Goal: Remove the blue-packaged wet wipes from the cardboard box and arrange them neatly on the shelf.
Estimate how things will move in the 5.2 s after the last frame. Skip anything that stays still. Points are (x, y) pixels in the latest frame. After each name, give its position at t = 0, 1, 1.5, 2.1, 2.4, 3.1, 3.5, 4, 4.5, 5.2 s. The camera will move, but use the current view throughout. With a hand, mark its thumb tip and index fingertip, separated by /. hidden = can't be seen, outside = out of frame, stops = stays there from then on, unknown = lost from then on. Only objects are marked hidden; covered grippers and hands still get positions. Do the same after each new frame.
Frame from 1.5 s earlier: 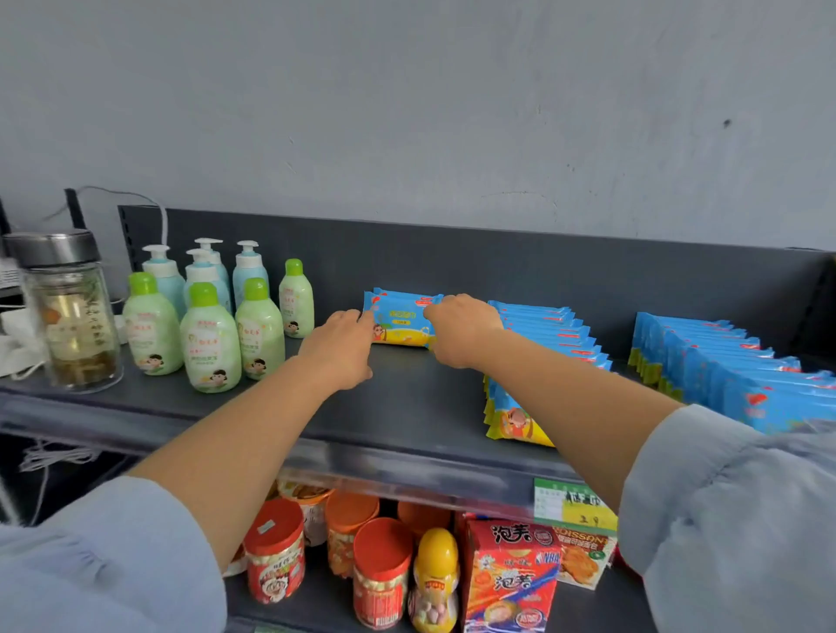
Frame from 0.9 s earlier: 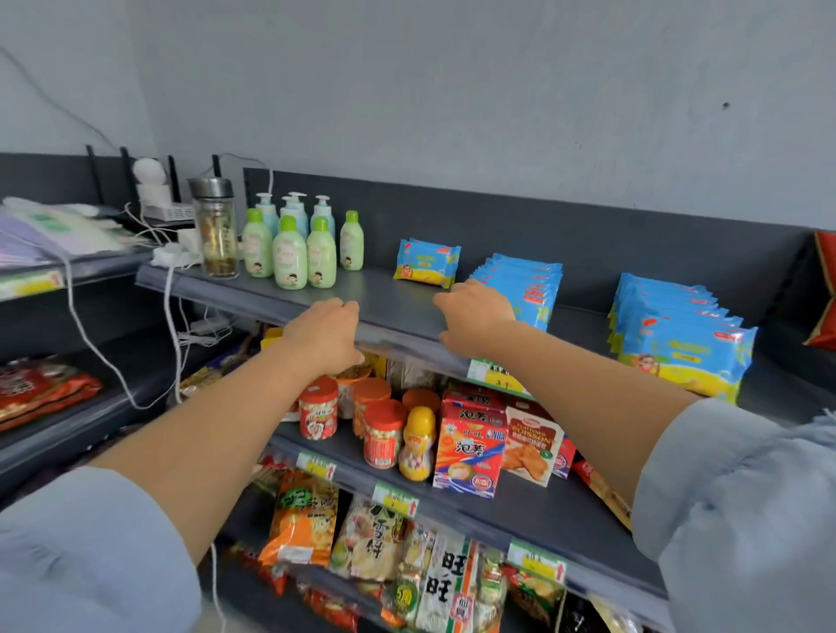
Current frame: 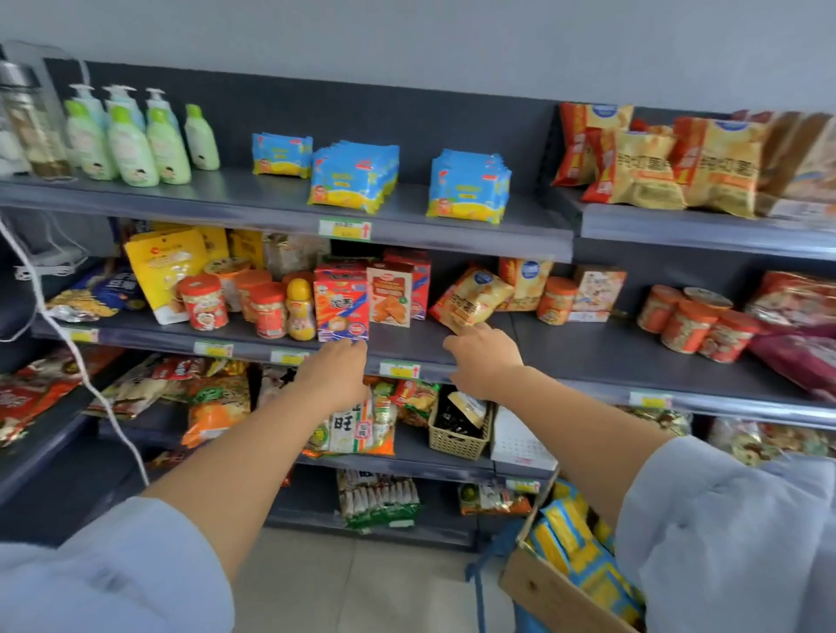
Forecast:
blue and yellow wet wipes pack: hidden hidden hidden (569, 550) (558, 549) (556, 554) (574, 525) (523, 452) (391, 389) (261, 272)
blue and yellow wet wipes pack: hidden hidden (605, 595) (608, 566) (608, 551) (594, 589) (605, 560) (568, 477) (454, 388) (312, 240)
left hand: (370, 387)/(361, 347) (581, 516)/(572, 493) (555, 557)/(574, 546) (560, 546)/(564, 540) (548, 539)/(553, 526) (551, 545)/(542, 531) (556, 518)/(559, 509) (505, 446)/(509, 435) (366, 380)/(372, 366) (235, 257)/(242, 245)
right hand: (454, 365)/(448, 345) (639, 518)/(628, 507) (628, 581)/(613, 571) (612, 558)/(612, 554) (613, 548)/(601, 528) (597, 574)/(574, 560) (604, 539)/(596, 538) (568, 460)/(562, 455) (465, 369)/(459, 366) (333, 221)/(330, 216)

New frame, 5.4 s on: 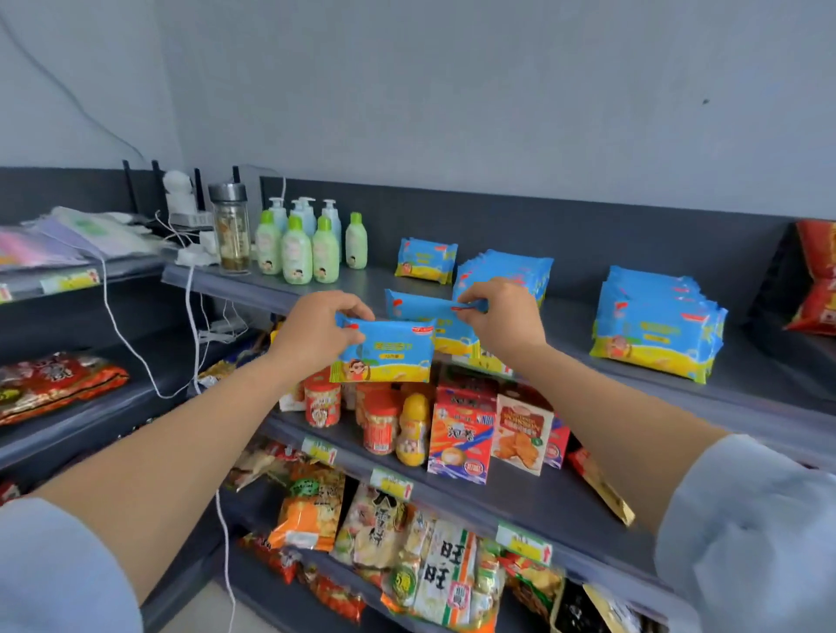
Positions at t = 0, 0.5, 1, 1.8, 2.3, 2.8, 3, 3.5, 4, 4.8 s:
blue and yellow wet wipes pack: (383, 351) (385, 279) (388, 271) (406, 270) (420, 268) (425, 268) (424, 267) (415, 259) stops
blue and yellow wet wipes pack: (434, 322) (410, 259) (414, 259) (419, 255) (426, 249) (427, 247) hidden hidden hidden hidden
left hand: (362, 331)/(370, 319) (367, 264)/(374, 252) (375, 257)/(381, 248) (389, 257)/(401, 242) (399, 253)/(415, 240) (405, 263)/(416, 240) (406, 265)/(416, 234) (399, 262)/(405, 236) (390, 299)/(390, 273) (465, 516)/(476, 469)
right hand: (463, 308)/(462, 297) (429, 244)/(431, 240) (428, 248)/(427, 247) (443, 249)/(441, 247) (444, 251)/(442, 246) (433, 257)/(441, 248) (437, 260)/(443, 245) (428, 256)/(434, 234) (436, 301)/(442, 275) (566, 553)/(576, 500)

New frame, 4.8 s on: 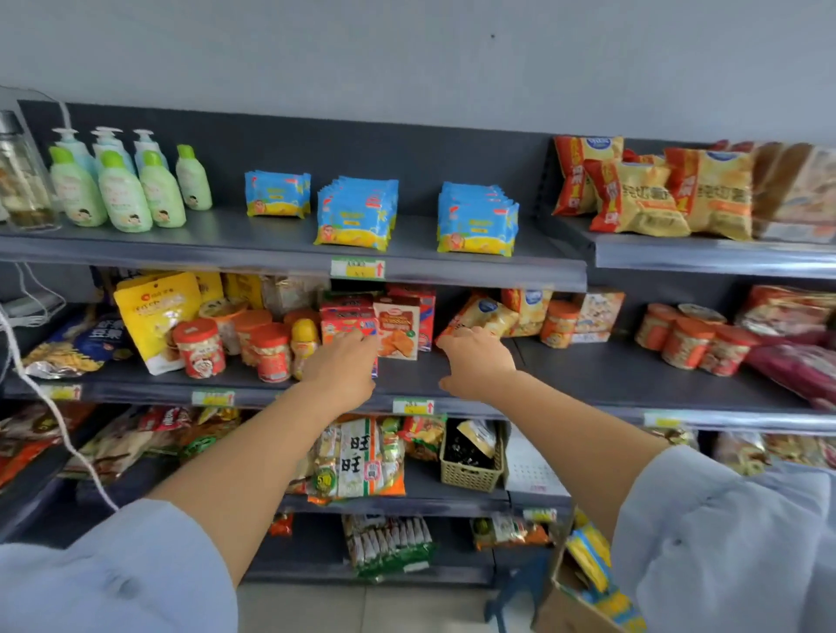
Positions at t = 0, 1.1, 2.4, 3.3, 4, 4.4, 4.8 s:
blue and yellow wet wipes pack: hidden hidden (599, 592) outside (610, 540) (542, 486) (436, 445)
blue and yellow wet wipes pack: hidden hidden (628, 581) (625, 588) (620, 518) (558, 458) (464, 410)
left hand: (371, 377)/(372, 345) (605, 535)/(603, 521) (595, 574)/(583, 545) (613, 632)/(597, 616) (591, 533)/(597, 526) (520, 472)/(524, 467) (411, 428)/(415, 425)
right hand: (441, 375)/(442, 344) (677, 557)/(666, 539) (638, 577)/(638, 567) (645, 581)/(637, 570) (633, 510)/(627, 504) (572, 448)/(566, 444) (482, 398)/(477, 390)

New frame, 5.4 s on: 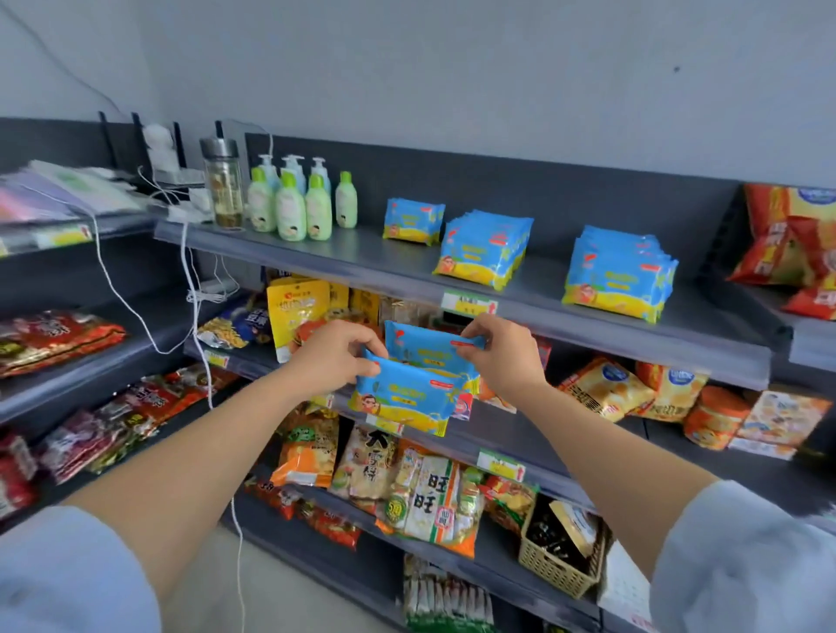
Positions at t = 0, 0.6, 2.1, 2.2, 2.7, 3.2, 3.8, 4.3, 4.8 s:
blue and yellow wet wipes pack: (406, 394) (395, 259) (388, 234) (390, 234) (405, 228) stops
blue and yellow wet wipes pack: (435, 354) (409, 230) (407, 216) (408, 215) (412, 210) hidden hidden hidden hidden
left hand: (378, 367)/(383, 362) (367, 237)/(373, 230) (377, 224)/(380, 210) (379, 223)/(382, 208) (391, 217)/(392, 199) (389, 228)/(393, 199) (387, 230)/(391, 200) (398, 250)/(395, 219) (442, 298)/(444, 251)
right hand: (459, 346)/(464, 338) (429, 225)/(433, 219) (430, 215)/(426, 210) (432, 215)/(426, 210) (432, 214)/(428, 208) (426, 218)/(427, 206) (415, 227)/(417, 204) (441, 252)/(440, 227) (512, 319)/(512, 287)

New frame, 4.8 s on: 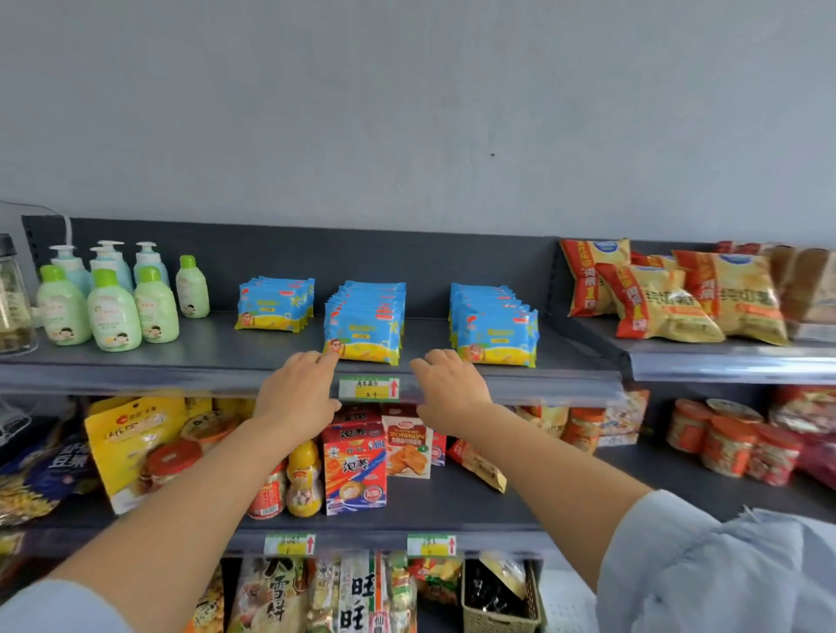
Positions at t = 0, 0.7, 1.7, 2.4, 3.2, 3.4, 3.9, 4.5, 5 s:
left hand: (345, 394)/(336, 340) (556, 566)/(546, 508) outside outside outside outside outside outside outside
right hand: (422, 399)/(413, 364) (663, 587)/(639, 534) outside outside outside outside outside outside outside

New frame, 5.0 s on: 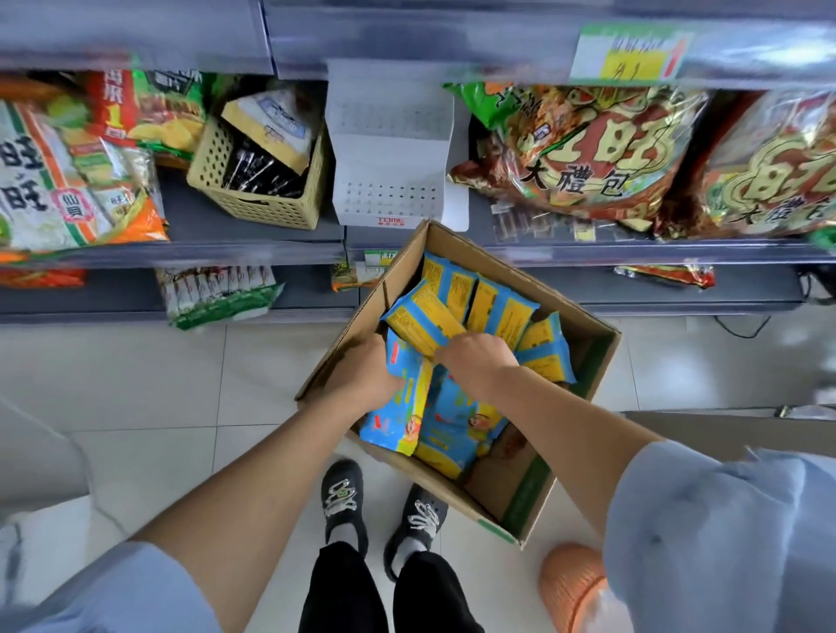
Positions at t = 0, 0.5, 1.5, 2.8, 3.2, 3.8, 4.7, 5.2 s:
blue and yellow wet wipes pack: (398, 395) (342, 365) hidden hidden hidden hidden hidden hidden
blue and yellow wet wipes pack: (466, 398) (449, 336) hidden hidden hidden hidden hidden hidden
left hand: (401, 376)/(381, 356) (348, 352)/(341, 283) unknown
right hand: (470, 361)/(443, 352) (457, 300)/(448, 291) unknown

